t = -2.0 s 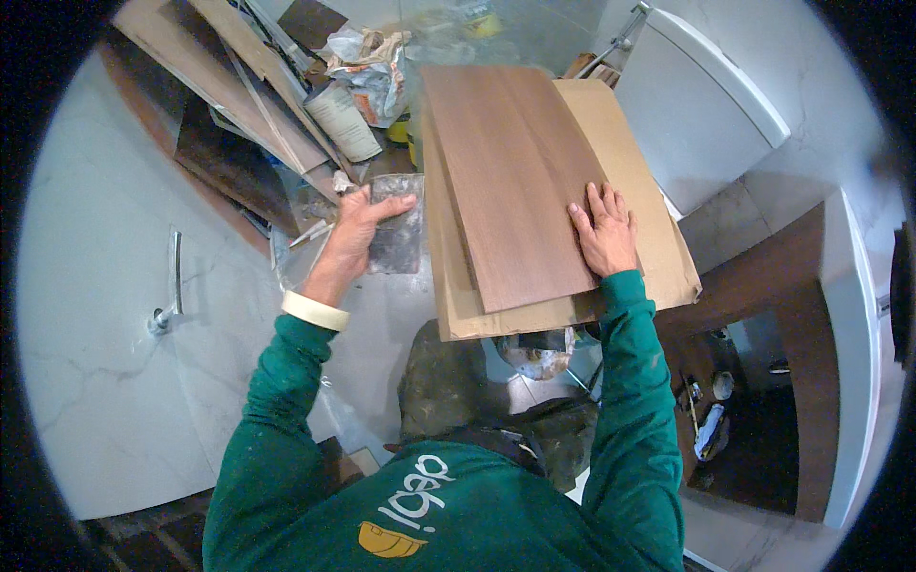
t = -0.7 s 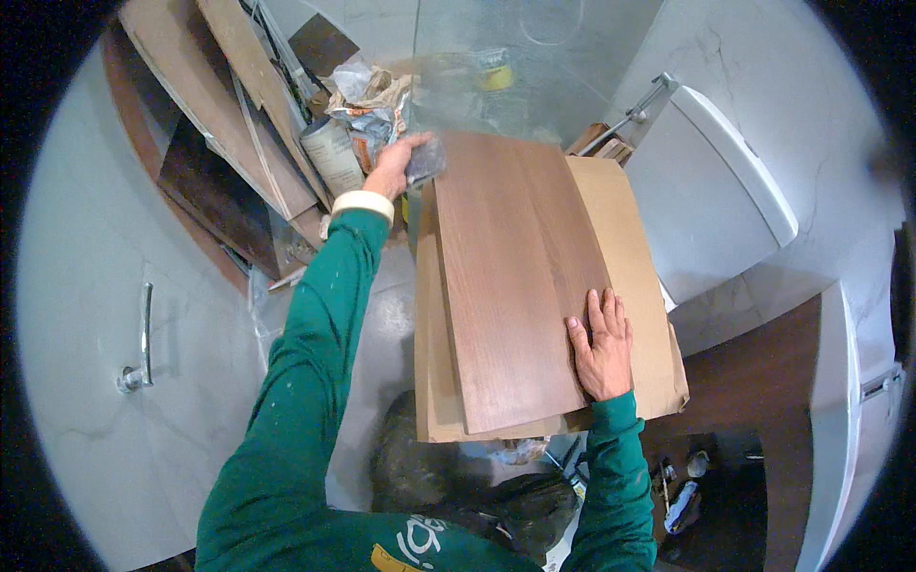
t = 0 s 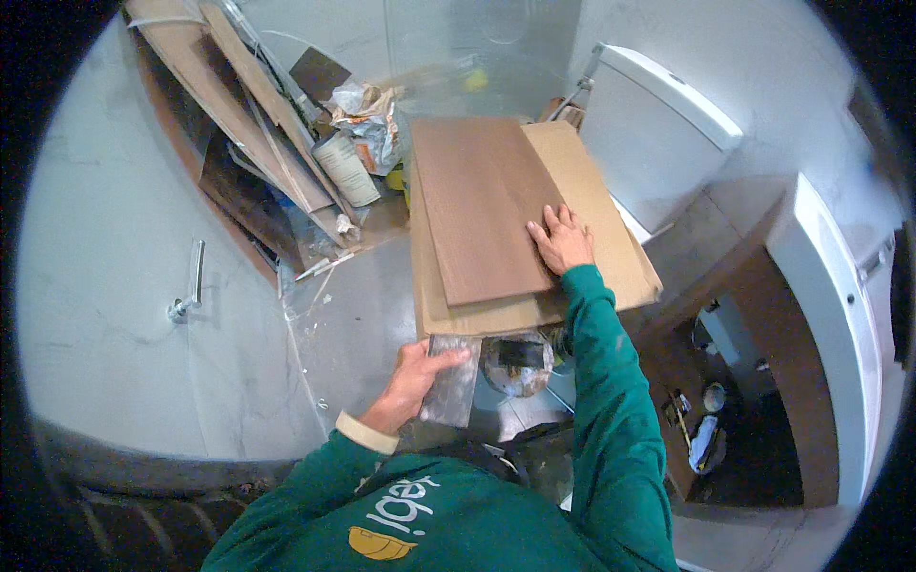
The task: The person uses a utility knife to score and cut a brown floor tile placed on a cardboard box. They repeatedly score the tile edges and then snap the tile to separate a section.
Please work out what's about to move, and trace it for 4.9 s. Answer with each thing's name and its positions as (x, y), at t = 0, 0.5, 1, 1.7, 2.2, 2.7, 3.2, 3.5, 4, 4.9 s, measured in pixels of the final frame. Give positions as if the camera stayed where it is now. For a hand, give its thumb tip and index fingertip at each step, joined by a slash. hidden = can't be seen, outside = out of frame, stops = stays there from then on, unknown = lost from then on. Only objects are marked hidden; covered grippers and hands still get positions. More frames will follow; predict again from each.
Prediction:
brown wood-grain tile: (487, 207) (487, 207) (487, 207) (487, 207) (487, 207) (487, 207) (499, 226) (501, 215) (512, 217) (527, 233)
folded grey sandpaper: (451, 382) (537, 414) (560, 421) (503, 384) (455, 352) (458, 353) (461, 355) (526, 362) (559, 348) (555, 346)
left hand: (462, 346)/(461, 342) (515, 397)/(514, 396) (503, 320)/(510, 274) (532, 319)/(543, 275) (438, 286)/(433, 260) (430, 277)/(411, 255) (435, 216)/(439, 219) (455, 207)/(460, 212) (471, 214)/(479, 212) (466, 222)/(476, 225)
right hand: (530, 229)/(548, 211) (503, 423)/(526, 376) (530, 440)/(539, 394) (513, 438)/(508, 423) (450, 417)/(454, 410) (421, 393)/(424, 378) (450, 410)/(450, 401) (525, 405)/(517, 398) (571, 337)/(577, 314) (564, 350)/(589, 305)

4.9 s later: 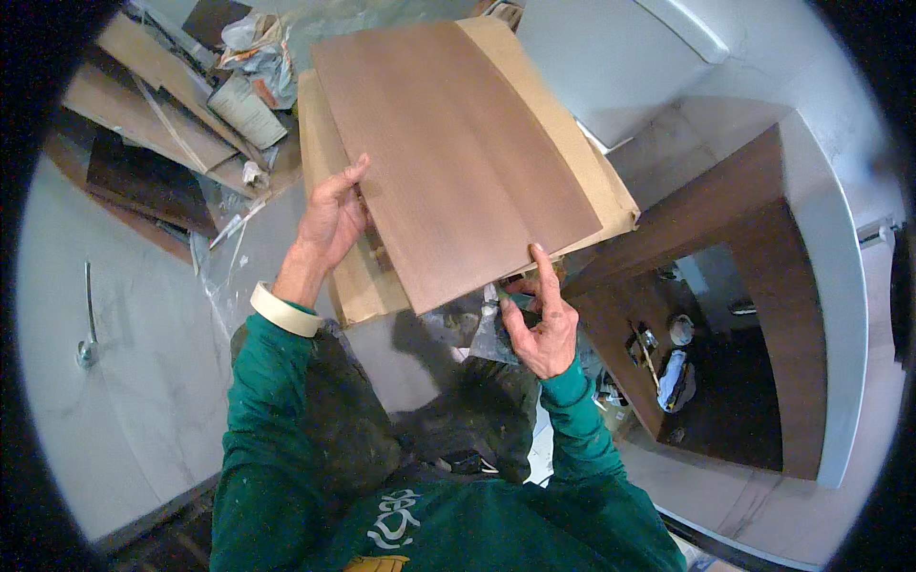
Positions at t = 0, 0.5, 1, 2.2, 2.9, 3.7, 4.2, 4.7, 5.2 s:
brown wood-grain tile: (451, 154) (447, 158) (447, 156) (445, 145) (439, 135) (442, 140) (434, 134) (423, 139) (451, 154)
folded grey sandpaper: (494, 330) (427, 378) (429, 383) (451, 409) (417, 413) (537, 323) (450, 211) (435, 142) (572, 301)
left hand: (360, 154)/(379, 153) (353, 156)/(373, 158) (365, 181)/(377, 172) (342, 167)/(361, 171) (362, 166)/(376, 171) (357, 167)/(378, 170) (331, 155)/(360, 163) (342, 150)/(367, 160) (388, 191)/(392, 190)
right hand: (510, 306)/(539, 246) (451, 351)/(444, 300) (448, 346)/(444, 295) (483, 347)/(478, 315) (488, 340)/(465, 345) (508, 350)/(537, 265) (442, 234)/(455, 160) (434, 171)/(444, 107) (553, 318)/(585, 255)

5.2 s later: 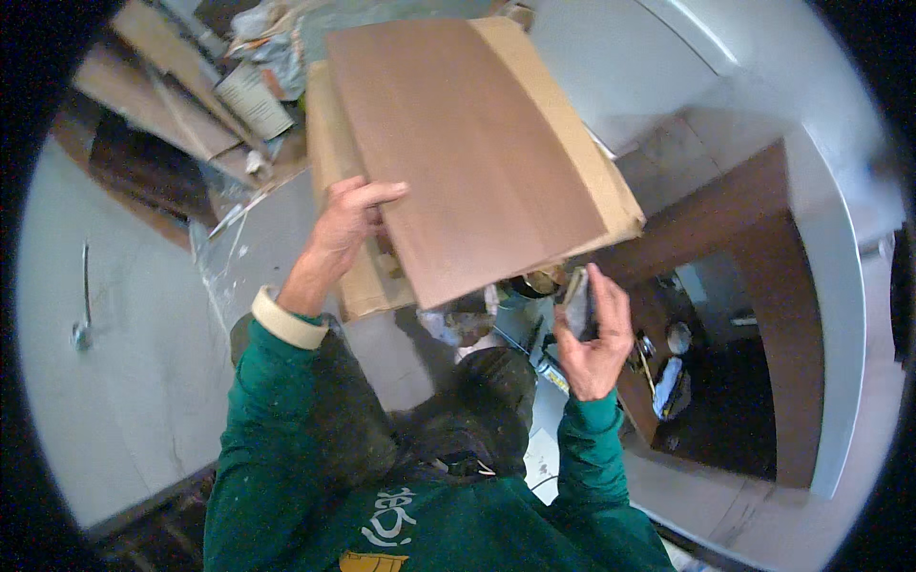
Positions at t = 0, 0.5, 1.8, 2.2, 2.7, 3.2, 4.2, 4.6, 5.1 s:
brown wood-grain tile: (461, 150) (461, 158) (460, 162) (464, 160) (460, 155) (459, 145) (430, 166) (412, 151) (421, 156)
folded grey sandpaper: (577, 302) (530, 307) (528, 315) (569, 283) (521, 295) (457, 303) (446, 288) (461, 302) (461, 302)
left hand: (396, 184)/(399, 184) (381, 189)/(382, 190) (378, 191)/(375, 195) (372, 183)/(370, 192) (379, 186)/(375, 195) (381, 192)/(388, 184) (315, 189)/(326, 187) (297, 182)/(315, 178) (309, 184)/(325, 184)
right hand: (556, 319)/(591, 257) (521, 326)/(567, 244) (526, 337)/(556, 250) (555, 301)/(578, 244) (510, 318)/(540, 250) (452, 343)/(449, 284) (431, 323)/(445, 286) (540, 372)/(552, 362) (666, 386)/(675, 391)

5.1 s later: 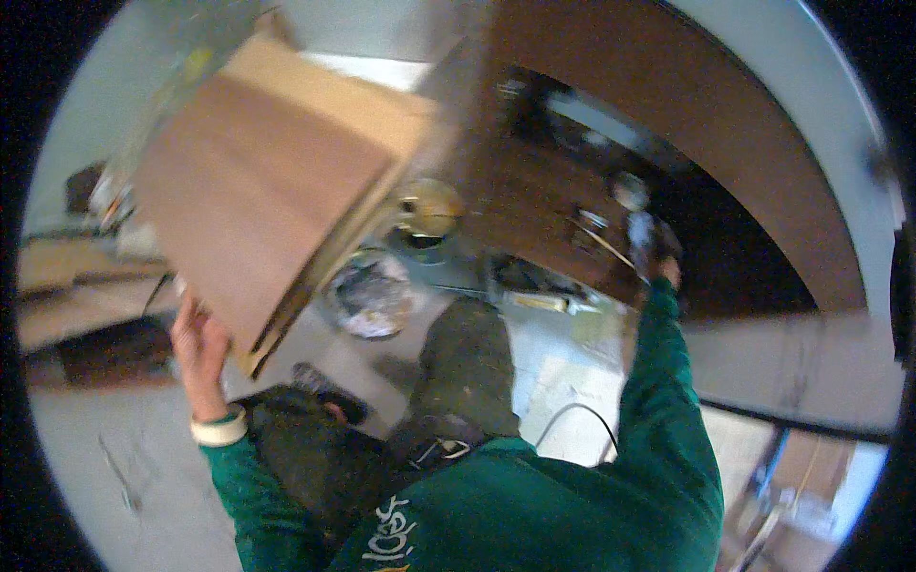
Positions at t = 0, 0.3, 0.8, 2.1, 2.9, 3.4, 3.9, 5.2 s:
brown wood-grain tile: (258, 200) (263, 193) (250, 181) (253, 183) (252, 186) (254, 193) stops
yellow and black utility knife: (658, 243) (666, 251) (558, 318) (346, 350) (390, 296) (355, 288) (358, 285) (332, 303)
left hand: (186, 293)/(200, 282) (197, 293)/(212, 282) (215, 300)/(230, 289) (210, 228)/(224, 218) (333, 232)/(312, 166) (286, 265)/(260, 184) (253, 232)/(225, 177) (257, 235)/(227, 176)
right hand: (655, 246)/(668, 246) (666, 249)/(684, 247) (565, 317)/(570, 295) (432, 330)/(434, 270) (451, 255)/(442, 238) (417, 256)/(414, 230) (415, 252)/(412, 226) (401, 278)/(403, 255)

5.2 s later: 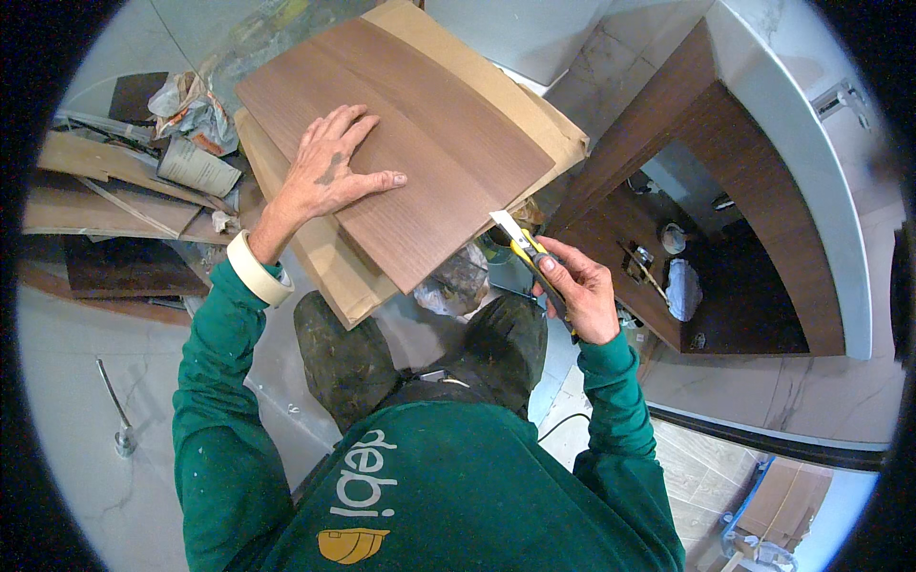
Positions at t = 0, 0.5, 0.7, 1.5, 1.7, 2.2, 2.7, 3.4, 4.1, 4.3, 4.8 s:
yellow and black utility knife: (531, 262) (535, 259) (530, 265) (530, 269) (526, 271) (493, 292) (494, 296) (500, 312) (503, 335) (532, 321) (580, 222)
left hand: (398, 185)/(368, 120) (396, 183)/(368, 119) (393, 181)/(369, 119) (398, 185)/(369, 119) (394, 182)/(371, 118) (399, 180)/(373, 117) (399, 179)/(373, 115) (395, 165)/(373, 110) (433, 299)/(434, 290) (422, 314)/(415, 308) (378, 161)/(363, 118)
right hand: (541, 261)/(534, 244) (545, 256)/(541, 238) (539, 264)/(534, 245) (535, 269)/(532, 250) (534, 272)/(530, 252) (505, 304)/(504, 278) (503, 307)/(501, 280) (511, 325)/(506, 291) (506, 364)/(516, 318) (532, 338)/(543, 296) (592, 214)/(586, 201)

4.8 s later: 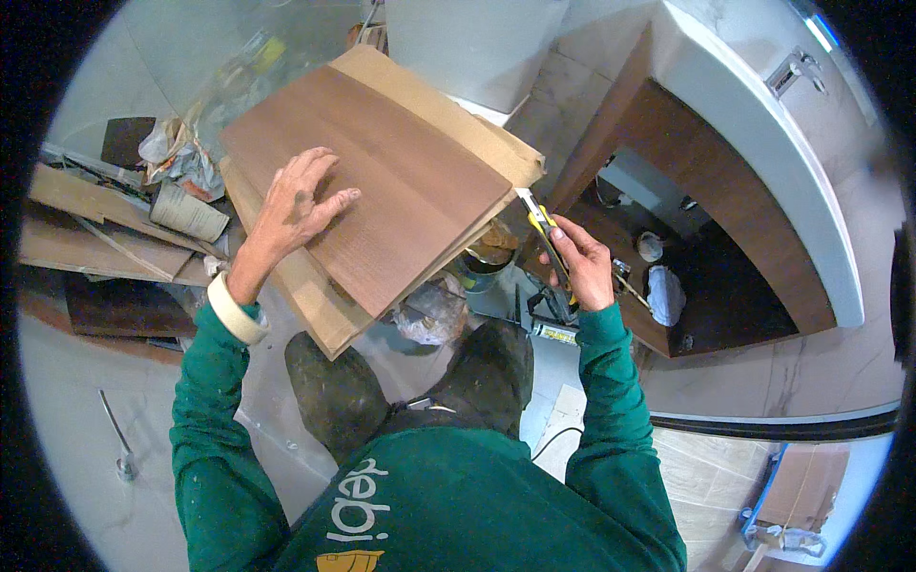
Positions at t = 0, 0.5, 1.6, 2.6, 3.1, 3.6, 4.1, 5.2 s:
yellow and black utility knife: (545, 239) (542, 233) (537, 237) (520, 253) (506, 265) (496, 275) (474, 314) (524, 306)
left hand: (349, 199)/(333, 160) (351, 195)/(332, 162) (351, 196)/(333, 162) (354, 195)/(332, 162) (355, 195)/(333, 162) (357, 194)/(334, 162) (354, 191)/(335, 160) (408, 353)/(416, 327)
right hand: (554, 230)/(549, 219) (548, 224)/(543, 216) (544, 231)/(538, 223) (527, 247)/(523, 238) (518, 264)/(513, 251) (508, 280)/(503, 263) (486, 315)/(476, 291) (532, 308)/(530, 282)

